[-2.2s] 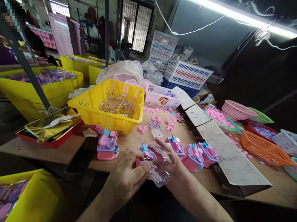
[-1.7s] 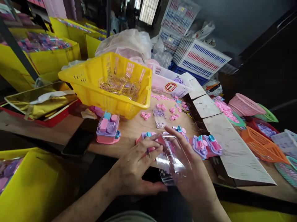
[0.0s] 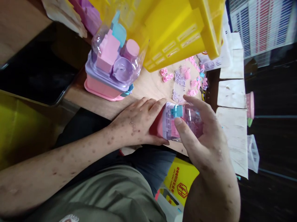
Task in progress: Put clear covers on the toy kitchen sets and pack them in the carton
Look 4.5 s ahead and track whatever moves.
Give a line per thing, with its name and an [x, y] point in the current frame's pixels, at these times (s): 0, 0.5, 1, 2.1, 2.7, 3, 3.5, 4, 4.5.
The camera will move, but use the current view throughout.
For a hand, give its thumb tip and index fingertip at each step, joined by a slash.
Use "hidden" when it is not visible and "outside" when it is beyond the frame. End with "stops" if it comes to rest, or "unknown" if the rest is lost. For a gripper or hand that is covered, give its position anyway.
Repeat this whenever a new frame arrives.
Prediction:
clear plastic cover: [186, 122] [182, 121] [183, 123] [179, 122] [181, 123] [182, 122] [180, 121] [179, 123] [183, 123]
left hand: [166, 143]/[166, 101] [166, 142]/[166, 102] [165, 142]/[166, 104] [164, 143]/[166, 109] [164, 144]/[166, 107] [164, 143]/[166, 107] [164, 142]/[166, 106] stops
right hand: [176, 118]/[182, 98] [174, 118]/[181, 97] [176, 122]/[175, 106] [173, 119]/[176, 108] [176, 122]/[179, 109] [175, 120]/[180, 107] [175, 119]/[175, 108] [187, 112]/[176, 109] [182, 112]/[181, 101]

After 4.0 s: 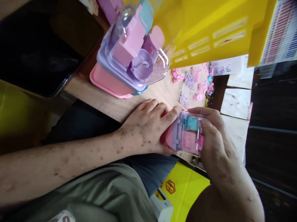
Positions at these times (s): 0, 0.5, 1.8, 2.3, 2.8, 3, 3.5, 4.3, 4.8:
pink and purple toy kitchen set: [181, 132] [180, 132] [179, 131] [172, 132] [168, 126] [169, 125] [172, 131] [172, 125] [175, 123]
clear plastic cover: [192, 133] [196, 133] [211, 137] [194, 133] [183, 122] [186, 122] [287, 154] hidden hidden
left hand: [172, 149]/[178, 109] [174, 150]/[178, 109] [169, 150]/[174, 111] [169, 147]/[174, 112] [161, 140]/[178, 115] [160, 139]/[179, 115] [169, 147]/[178, 114] [162, 134]/[174, 103] [168, 133]/[180, 101]
right hand: [204, 123]/[189, 117] [198, 121]/[195, 108] [210, 128]/[213, 107] [195, 123]/[194, 106] [184, 127]/[182, 111] [186, 127]/[184, 111] outside/[290, 120] unknown

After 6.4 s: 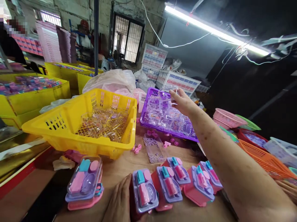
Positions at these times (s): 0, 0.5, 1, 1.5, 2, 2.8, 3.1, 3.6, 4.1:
pink and purple toy kitchen set: [143, 193] [137, 192] [134, 196] [141, 191] [140, 191] [141, 193] stops
clear plastic cover: [167, 96] outside hidden [139, 193] [137, 191] [136, 193] [138, 191] stops
left hand: [143, 204]/[130, 175] [144, 208]/[127, 175] [148, 215]/[129, 177] [145, 216]/[129, 174] [148, 219]/[128, 175] [146, 216]/[128, 177] [146, 218]/[130, 178] [148, 221]/[130, 178] [147, 221]/[130, 179]
right hand: [167, 90]/[170, 93] outside unknown

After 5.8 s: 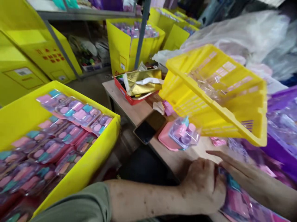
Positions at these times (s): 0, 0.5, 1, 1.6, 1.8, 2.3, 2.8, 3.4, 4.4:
pink and purple toy kitchen set: [236, 200] [234, 193] [230, 193] [226, 194] [221, 194] [224, 174] [216, 158] stops
clear plastic cover: [239, 199] [238, 193] [235, 201] [236, 199] [233, 200] [232, 174] [229, 157] stops
pink and purple toy kitchen set: hidden hidden outside outside outside outside outside [242, 210] [239, 209]
left hand: [227, 185]/[219, 174] [215, 186]/[222, 175] unknown

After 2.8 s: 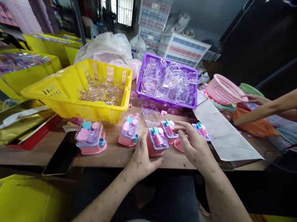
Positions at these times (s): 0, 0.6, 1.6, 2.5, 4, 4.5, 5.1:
pink and purple toy kitchen set: [157, 142] [157, 145] [158, 145] [156, 150] stops
clear plastic cover: hidden [174, 72] [179, 60] [181, 128] [150, 145] [151, 146] [152, 146]
left hand: [161, 159]/[151, 132] [157, 156]/[146, 132] [157, 155]/[147, 132] [160, 166]/[150, 138] [157, 164]/[149, 136] stops
right hand: [178, 129]/[173, 123] [173, 80]/[176, 67] [174, 61]/[183, 61] [197, 127]/[178, 118] [153, 152]/[140, 130] [154, 153]/[140, 131] [154, 154]/[142, 132]

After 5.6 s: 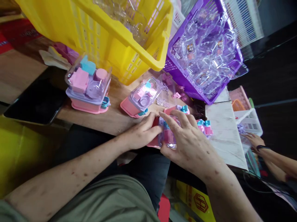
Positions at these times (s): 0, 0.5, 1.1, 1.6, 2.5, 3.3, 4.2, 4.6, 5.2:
pink and purple toy kitchen set: [165, 134] [166, 134] [168, 132] [168, 135] [168, 135] [172, 140] [171, 139] [158, 112] [159, 113]
clear plastic cover: [170, 133] [168, 133] [170, 130] [173, 134] [174, 135] [177, 141] [180, 139] [161, 108] [162, 107]
pink and purple toy kitchen set: [177, 112] [177, 112] [177, 112] [177, 112] [177, 112] [177, 112] [177, 112] [177, 112] [170, 134]
left hand: [161, 128]/[164, 122] [161, 123]/[165, 121] [160, 125]/[165, 117] [165, 151]/[167, 119] [163, 152]/[169, 120] [162, 151]/[170, 123] [164, 157]/[175, 116] [151, 122]/[166, 102] [169, 147]/[181, 125]
right hand: [163, 138]/[159, 113] [163, 139]/[159, 115] [168, 121]/[174, 109] [166, 127]/[170, 121] [176, 125]/[172, 114] [155, 110]/[150, 104] [181, 150]/[189, 126] [162, 123]/[177, 105] [201, 135]/[193, 128]

